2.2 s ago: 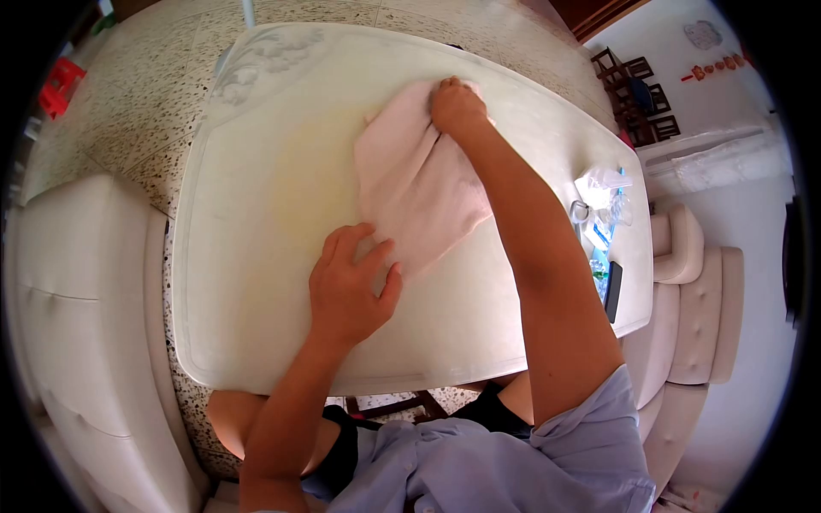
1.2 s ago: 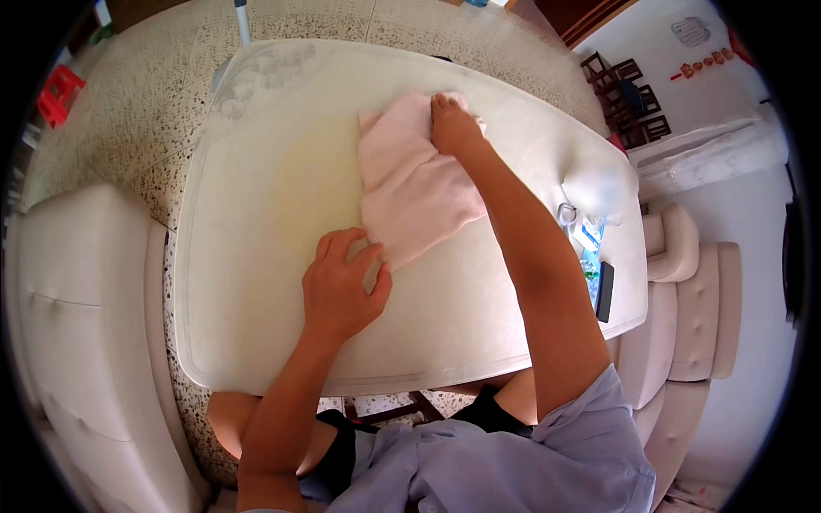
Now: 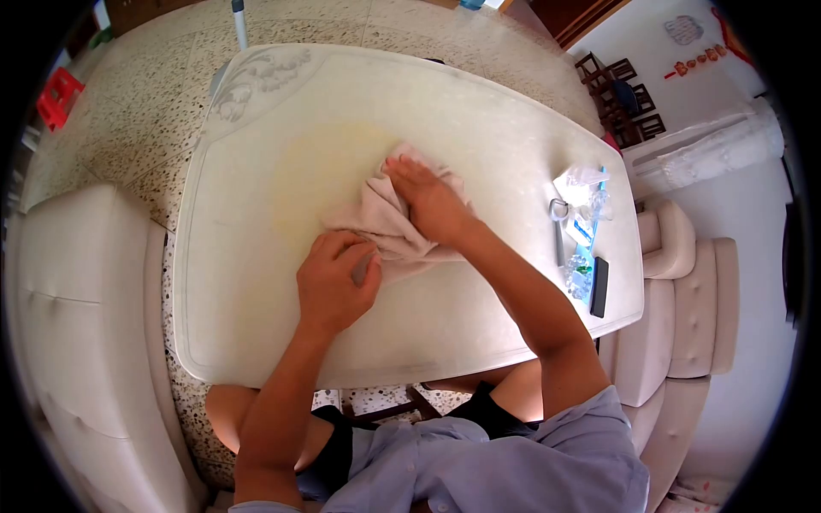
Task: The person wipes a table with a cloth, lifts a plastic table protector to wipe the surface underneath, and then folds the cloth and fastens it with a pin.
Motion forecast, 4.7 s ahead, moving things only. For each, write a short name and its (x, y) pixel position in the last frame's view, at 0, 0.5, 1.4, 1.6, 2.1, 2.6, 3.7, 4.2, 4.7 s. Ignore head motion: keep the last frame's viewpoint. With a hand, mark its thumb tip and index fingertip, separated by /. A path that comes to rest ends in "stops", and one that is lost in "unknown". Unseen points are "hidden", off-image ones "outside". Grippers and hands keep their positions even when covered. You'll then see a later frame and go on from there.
pink cloth: (398, 218) (400, 167) (403, 168) (396, 213) (428, 305) (360, 184) (419, 139) (255, 166) (298, 316)
left hand: (369, 260)/(371, 247) (367, 258)/(368, 245) (367, 255)/(369, 240) (345, 244)/(347, 230) (281, 229)/(291, 215) (150, 239)/(157, 217) (192, 268)/(212, 254) (226, 272)/(248, 258) (172, 244)/(186, 227)
right hand: (408, 200)/(390, 169) (413, 112)/(411, 86) (410, 125)/(405, 98) (398, 195)/(383, 161) (430, 274)/(452, 228) (319, 133)/(347, 101) (403, 84)/(436, 79) (210, 144)/(224, 104) (224, 353)/(202, 316)

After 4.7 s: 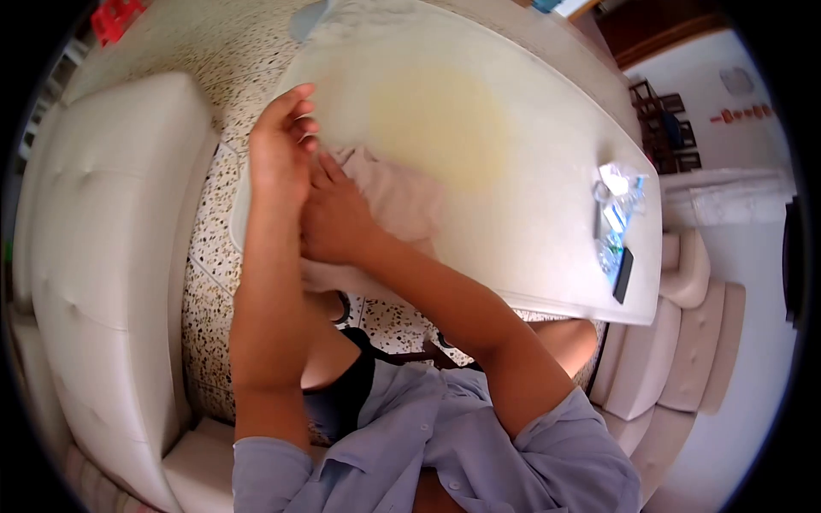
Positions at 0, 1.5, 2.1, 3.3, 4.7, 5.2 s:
pink cloth: (378, 205) (528, 112) (433, 50) (502, 271) (410, 234) (492, 232)
left hand: (291, 96)/(307, 89) (391, 133)/(403, 145) (390, 160)/(411, 158) (407, 128)/(414, 130) (282, 97)/(294, 93) (339, 95)/(352, 93)
right hand: (287, 230)/(277, 186) (531, 64)/(544, 63) (406, 8)/outside (488, 241)/(510, 209) (366, 244)/(379, 193) (503, 185)/(525, 162)

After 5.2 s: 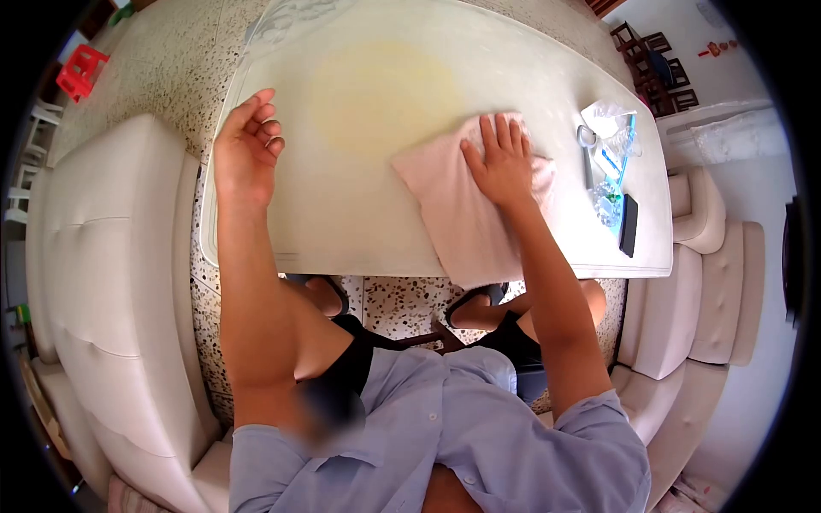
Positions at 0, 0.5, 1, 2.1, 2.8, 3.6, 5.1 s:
pink cloth: (464, 199) (429, 193) (427, 194) (511, 120) (475, 143) (443, 168) (318, 97)
left hand: (254, 101)/(271, 95) (345, 134)/(338, 121) (376, 186)/(361, 176) (345, 3)/outside (342, 180)/(351, 168) (459, 153)/(442, 109) (327, 71)/(295, 59)
right hand: (465, 147)/(488, 118) (377, 146)/(399, 107) (432, 119)/(442, 92) (643, 106)/(632, 95) (554, 207)/(557, 197) (546, 207)/(552, 190) (553, 204)/(557, 195)

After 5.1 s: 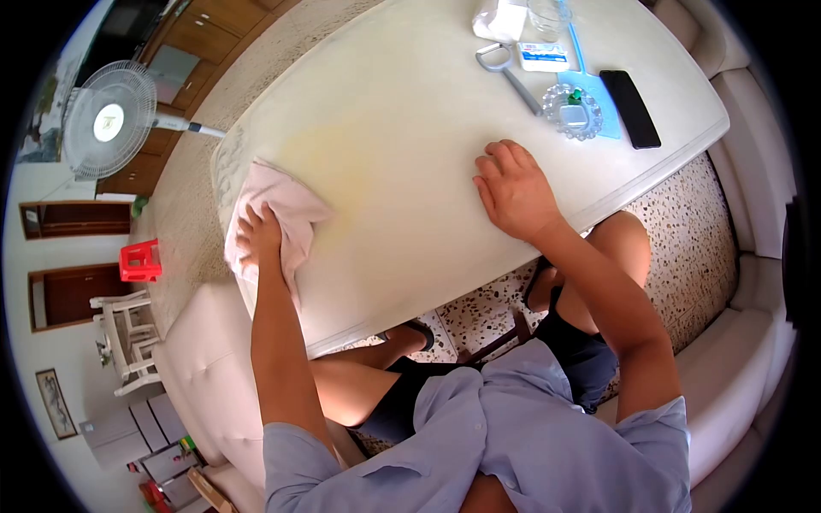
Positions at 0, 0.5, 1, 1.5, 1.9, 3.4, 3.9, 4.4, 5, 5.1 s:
pink cloth: (280, 221) (400, 170) (404, 248) (441, 219) (393, 263) (438, 209) (444, 308) (525, 326) (525, 336) (523, 329)
left hand: (266, 204)/(247, 208) (436, 154)/(421, 123) (407, 232)/(393, 199) (449, 216)/(449, 183) (394, 260)/(392, 233) (419, 189)/(409, 167) (429, 333)/(442, 323) (369, 329)/(345, 302) (350, 348)/(332, 314) (349, 349)/(332, 316)
right hand: (482, 180)/(484, 164) (502, 174)/(491, 156) (498, 170)/(492, 151) (508, 165)/(500, 147) (510, 158)/(501, 146) (507, 161)/(499, 147) (472, 341)/(475, 296) (552, 296)/(507, 287) (552, 310)/(512, 302) (546, 303)/(510, 300)

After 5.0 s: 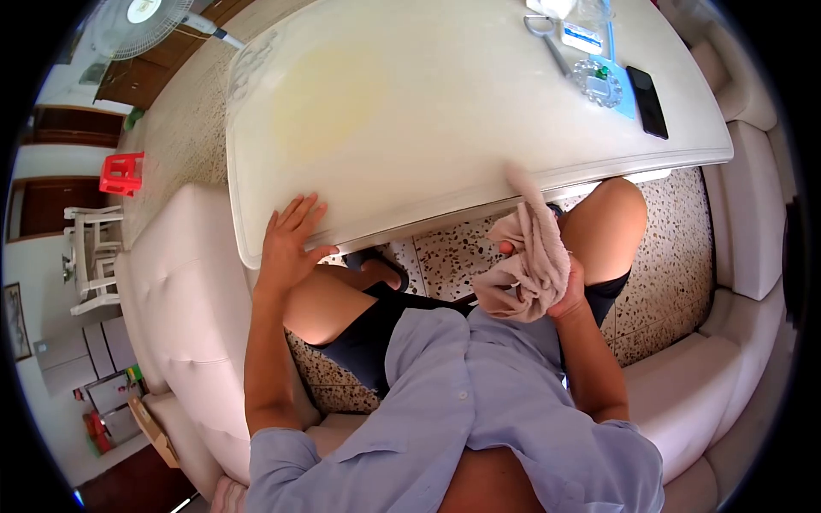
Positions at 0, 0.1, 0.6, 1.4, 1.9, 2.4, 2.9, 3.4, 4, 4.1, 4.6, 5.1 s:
pink cloth: (526, 263) (523, 259) (515, 255) (510, 236) (535, 123) (522, 20) (528, 27) (451, 41) (493, 50) (506, 53) (510, 56) (435, 42)
translucent plastic table protector: (430, 96) (430, 96) (406, 101) (442, 31) (459, 12) (454, 16) (457, 22) (459, 25) (448, 19) stops
left hand: (338, 249)/(327, 207) (335, 251)/(326, 210) (318, 236)/(311, 213) (247, 19)/(253, 17) outside outside (423, 28)/(422, 10) (412, 36)/(417, 21) (403, 29)/(414, 16) (403, 28)/(413, 16) (388, 26)/(400, 11) (382, 22)/(394, 9)
right hand: (557, 239)/(518, 226) (551, 235)/(514, 228) (546, 239)/(504, 230) (512, 248)/(504, 219) (537, 147)/(542, 117) (531, 49)/(531, 24) (531, 51)/(531, 32) (430, 53)/(415, 43) (481, 61)/(469, 48) (494, 68)/(488, 48) (492, 74)/(494, 48) (401, 71)/(384, 44)

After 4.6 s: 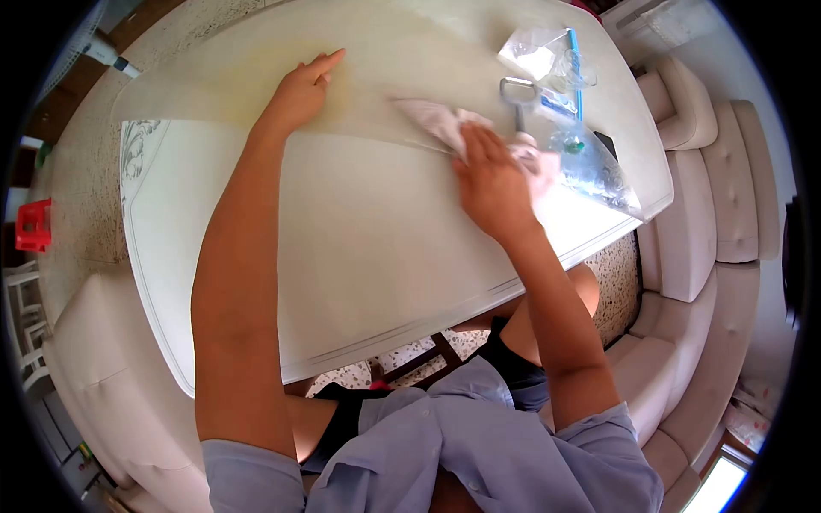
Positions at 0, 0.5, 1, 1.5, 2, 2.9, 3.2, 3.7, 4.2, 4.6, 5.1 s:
pink cloth: (485, 141) (390, 113) (483, 225) (399, 146) (391, 70) (393, 96) (474, 178) (464, 114) (409, 310) (342, 222) (405, 220)
translucent plastic table protector: (404, 77) (408, 73) (409, 76) (410, 74) (419, 67) (422, 78) (410, 78) (388, 61) stops
left hand: (323, 76)/(341, 54) (316, 70)/(333, 50) (358, 131)/(361, 96) (352, 105)/(354, 67) (343, 85)/(338, 75) (353, 112)/(337, 80) (348, 123)/(333, 80) (337, 152)/(317, 107) (299, 195)/(296, 156) (324, 332)/(320, 307) (384, 427)/(400, 389)
right hand: (460, 163)/(466, 128) (343, 153)/(322, 113) (500, 262)/(487, 229) (341, 161)/(319, 140) (385, 129)/(356, 79) (395, 131)/(381, 103) (487, 234)/(471, 202) (468, 100)/(466, 64) (409, 349)/(395, 315) (340, 213)/(342, 163) (406, 201)/(428, 168)

